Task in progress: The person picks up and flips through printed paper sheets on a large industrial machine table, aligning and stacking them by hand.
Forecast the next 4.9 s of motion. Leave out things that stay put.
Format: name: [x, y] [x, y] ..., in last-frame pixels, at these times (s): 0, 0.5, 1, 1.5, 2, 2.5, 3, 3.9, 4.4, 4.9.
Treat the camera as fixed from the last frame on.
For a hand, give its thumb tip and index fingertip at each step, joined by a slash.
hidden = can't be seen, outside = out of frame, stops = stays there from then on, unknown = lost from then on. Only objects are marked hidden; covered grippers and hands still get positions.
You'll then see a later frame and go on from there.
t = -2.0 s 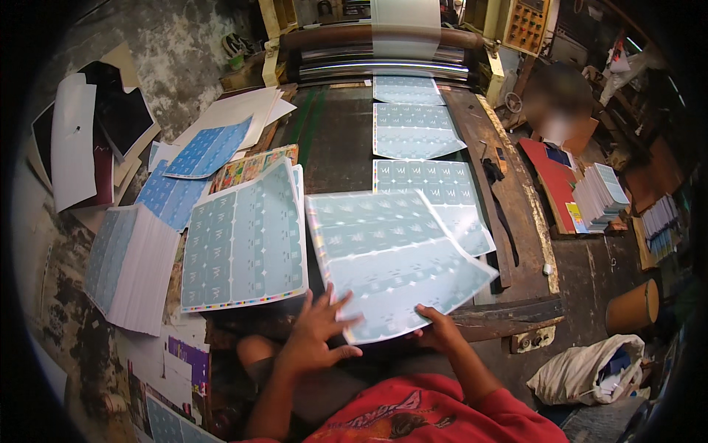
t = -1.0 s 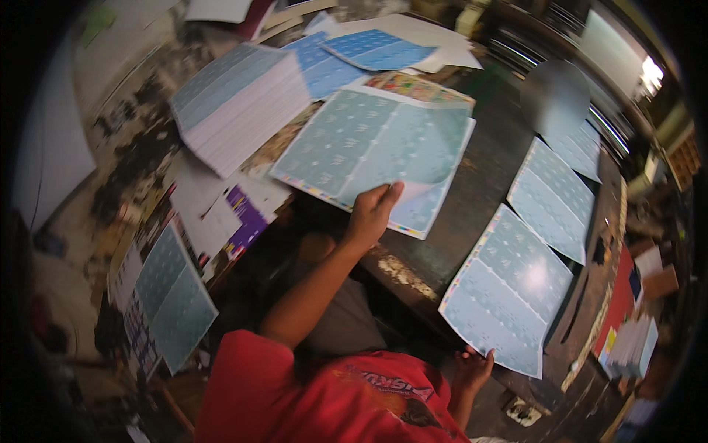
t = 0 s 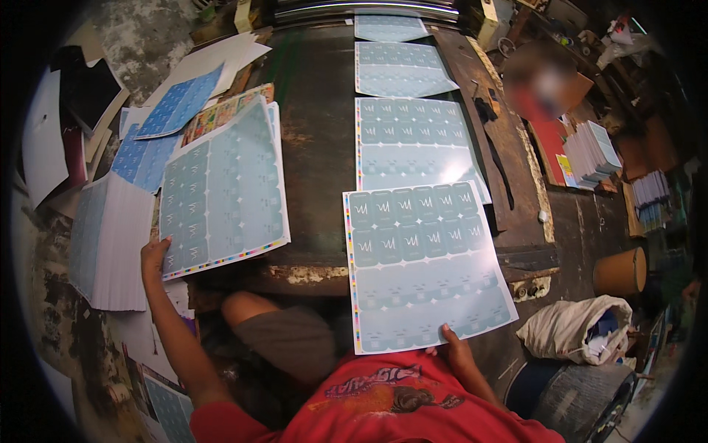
teal printed sheet: [423, 269] [432, 253] [406, 218] outside stops
teal printed sheet: hidden hidden hidden hidden hidden hidden hidden [96, 161] [350, 105] [424, 101]
teal printed sheet: hidden hidden hidden hidden hidden hidden hidden hidden [207, 195] [221, 187]
stack of teal printed sheets: [221, 197] [227, 193] [230, 202] [217, 208] [225, 205] [238, 210] [226, 191] [209, 187] stops
left hand: [169, 238]/[167, 243] [171, 238]/[163, 244] [165, 236]/[164, 235] [157, 231]/[161, 226] [152, 199]/[163, 207] [165, 201]/[160, 210] [129, 214]/[147, 215] [307, 259]/[286, 228] [323, 257]/[312, 230] [281, 248]/[276, 233]
right hand: [446, 324]/[433, 330] [452, 311]/[434, 319] [467, 282]/[455, 282] [219, 169]/[213, 159] [204, 173]/[201, 171] [198, 175]/[200, 175] [195, 170]/[195, 168] [353, 150]/[345, 152] [386, 203]/[378, 209] [408, 146]/[394, 154]

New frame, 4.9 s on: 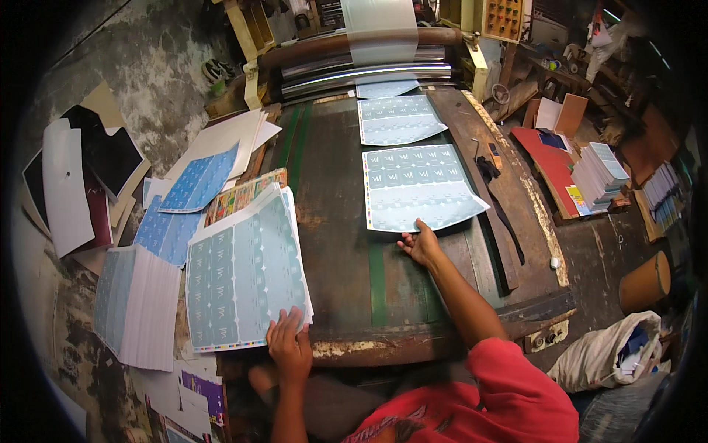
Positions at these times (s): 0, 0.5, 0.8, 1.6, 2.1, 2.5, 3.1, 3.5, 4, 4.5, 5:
teal printed sheet: [420, 188] [383, 104] [383, 104] [383, 104] [383, 104] [383, 104] [383, 104] [383, 104] [383, 104] [383, 104] hidden
teal printed sheet: [246, 277] [263, 264] [376, 253] [426, 210] [392, 132] stops
teal printed sheet: hidden hidden [239, 276] [240, 275] [365, 275] [437, 297] [416, 248] stops
teal printed sheet: hidden hidden hidden hidden [234, 283] [243, 280] [343, 288] [425, 318] [452, 283] [418, 231] [418, 231]
teal printed sheet: hidden hidden hidden hidden hidden hidden [225, 286] [243, 280] [409, 335] [431, 338] [429, 307]
left hand: [303, 327]/[297, 314] [306, 332]/[311, 322] [335, 338]/[329, 313] [250, 321]/[259, 311] [352, 356]/[354, 333] [306, 329]/[298, 314] [365, 378]/[366, 366] [306, 329]/[302, 318] [362, 387]/[371, 384] [369, 391]/[380, 390] [378, 364]/[384, 365]
right hand: [417, 219]/[405, 227] [395, 225]/[380, 237] [405, 305]/[401, 309] [428, 246]/[415, 252] [412, 312]/[404, 315] [443, 338]/[427, 348] [445, 318]/[432, 316] [447, 356]/[439, 361] [452, 366]/[441, 369] [455, 343]/[443, 343] [446, 365]/[434, 356]

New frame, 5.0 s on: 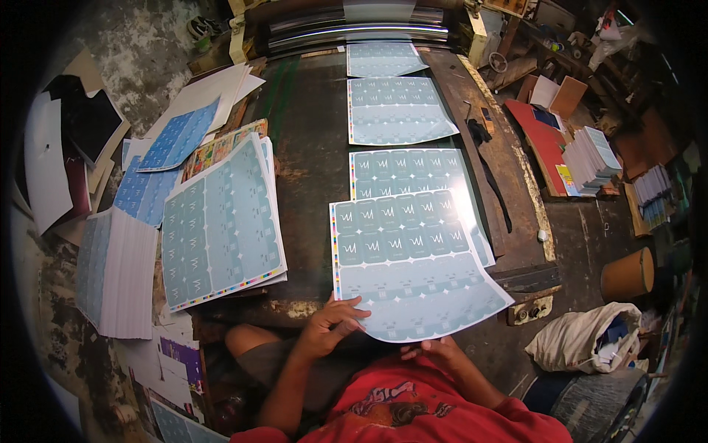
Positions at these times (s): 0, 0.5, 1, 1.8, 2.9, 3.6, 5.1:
teal printed sheet: [412, 266] [419, 278] [424, 279] [418, 229] [374, 73] stops
teal printed sheet: [221, 227] [221, 227] [221, 227] [219, 230] [405, 264] [415, 245] [388, 69]
teal printed sheet: hidden hidden hidden hidden [221, 229] [221, 229] [427, 281]
left hand: [356, 326]/[362, 328] [321, 294]/[287, 245] [280, 272]/[274, 254] [278, 270]/[273, 256] [304, 286]/[269, 245] [285, 268]/[275, 251] [286, 272]/[272, 251]
right hand: [427, 331]/[414, 321] [427, 335]/[417, 337] [429, 335]/[416, 339] [433, 282]/[413, 290] [419, 319]/[408, 322] [453, 290]/[436, 291] [442, 338]/[423, 344]

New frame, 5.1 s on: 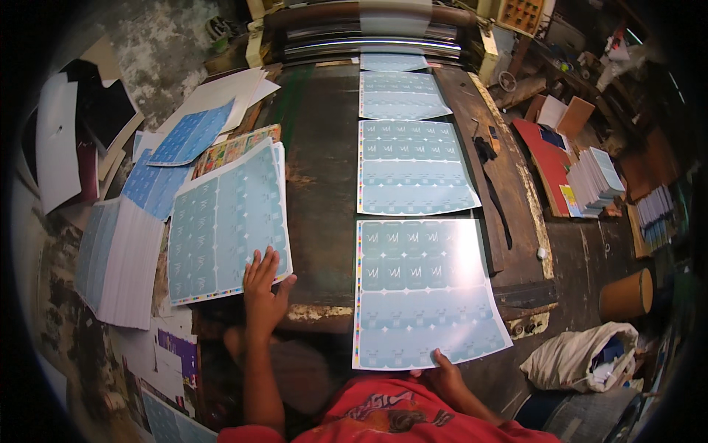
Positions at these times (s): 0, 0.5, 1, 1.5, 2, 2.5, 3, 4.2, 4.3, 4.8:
teal printed sheet: [426, 293] [414, 257] [438, 215] [438, 215] [400, 171] [411, 152] [381, 60] stops
teal printed sheet: [228, 227] [222, 235] [336, 247] [414, 289] [414, 294] [419, 276] [416, 231] [387, 68] stops
teal printed sheet: hidden hidden [222, 232] [222, 232] [222, 232] [222, 232] [222, 232] [223, 221] [260, 218] [404, 256]
left hand: [290, 275]/[278, 255] [250, 256]/[263, 251] [336, 333]/[343, 331] outside [358, 179]/[341, 173] [374, 160]/[360, 165] [533, 277]/[536, 256] [240, 271]/[250, 264] [287, 283]/[289, 276] [307, 292]/[276, 253]
right hand: [438, 350]/[419, 355] [447, 322]/[434, 319] [437, 322]/[420, 310] [426, 345]/[421, 345] [417, 355]/[407, 359] [426, 335]/[411, 337] [434, 299]/[420, 302] [403, 347]/[350, 323] [367, 291]/[347, 281] [397, 312]/[384, 318]

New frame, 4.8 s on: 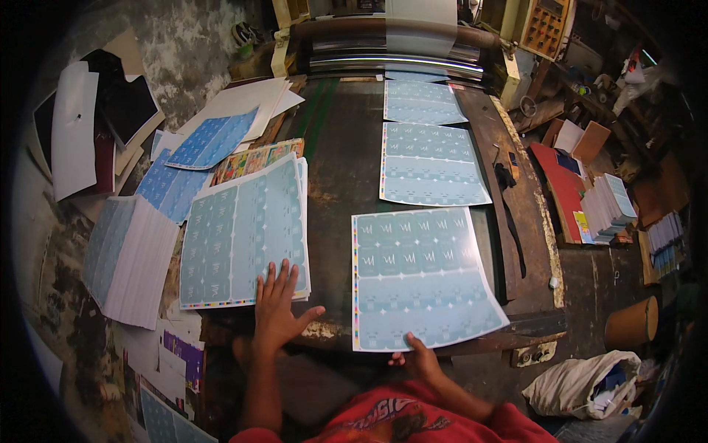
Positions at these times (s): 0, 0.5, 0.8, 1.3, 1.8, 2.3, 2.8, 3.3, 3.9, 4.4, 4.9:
teal printed sheet: [420, 279] [437, 255] [436, 234] [399, 120] stops
teal printed sheet: [243, 238] [244, 237] [240, 235] [408, 278] [437, 310] [438, 263] [403, 173] stops
teal printed sheet: hidden hidden hidden [248, 237] [248, 237] [245, 238] [250, 233] [377, 270] [414, 305] [415, 257] [429, 229]
left hand: [323, 310]/[295, 269] [297, 288]/[296, 277] [269, 280]/[276, 272] [355, 360]/[348, 318] [301, 298]/[290, 274] [295, 292]/[291, 277] [297, 300]/[299, 287] [224, 364]/[230, 356] [281, 363]/[292, 359] [240, 362]/[254, 356] [318, 311]/[286, 265]
right hand: [409, 334]/[396, 339] [431, 303]/[410, 311] [438, 285]/[418, 288] [420, 324]/[409, 328] [438, 366]/[422, 370] [448, 313]/[425, 320] [439, 288]/[423, 288] [437, 328]/[427, 329] [458, 366]/[447, 368] [457, 308]/[441, 315] [448, 267]/[434, 274]

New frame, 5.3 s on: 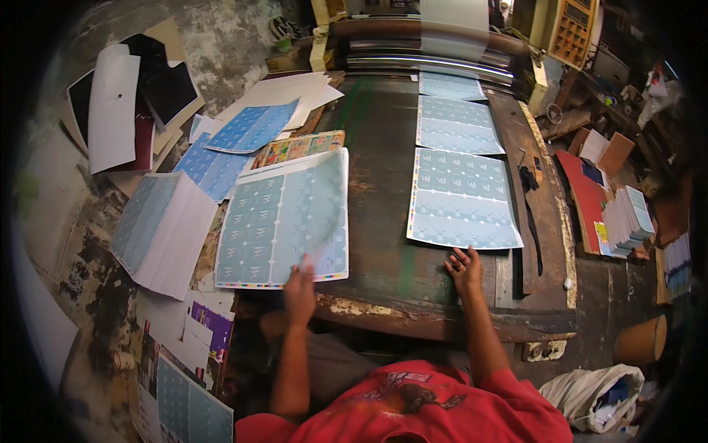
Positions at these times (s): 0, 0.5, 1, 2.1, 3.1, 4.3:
teal printed sheet: [462, 199] [472, 108] stops
teal printed sheet: [282, 221] [411, 240] [462, 265] [483, 174] stops
teal printed sheet: hidden [285, 222] [297, 220] [432, 251] [481, 255] [466, 188]
teal printed sheet: hidden hidden hidden [294, 221] [300, 214] [460, 239]
left hand: [308, 269]/[311, 262] [373, 313]/[381, 288] [336, 281]/[332, 263] [373, 307]/[377, 285] [306, 264]/[310, 258] [402, 332]/[408, 339]
right hand: [471, 248]/[464, 248] [438, 288]/[430, 295] [451, 317]/[436, 323] [449, 295]/[440, 296] [463, 298]/[447, 302] [454, 344]/[439, 346]

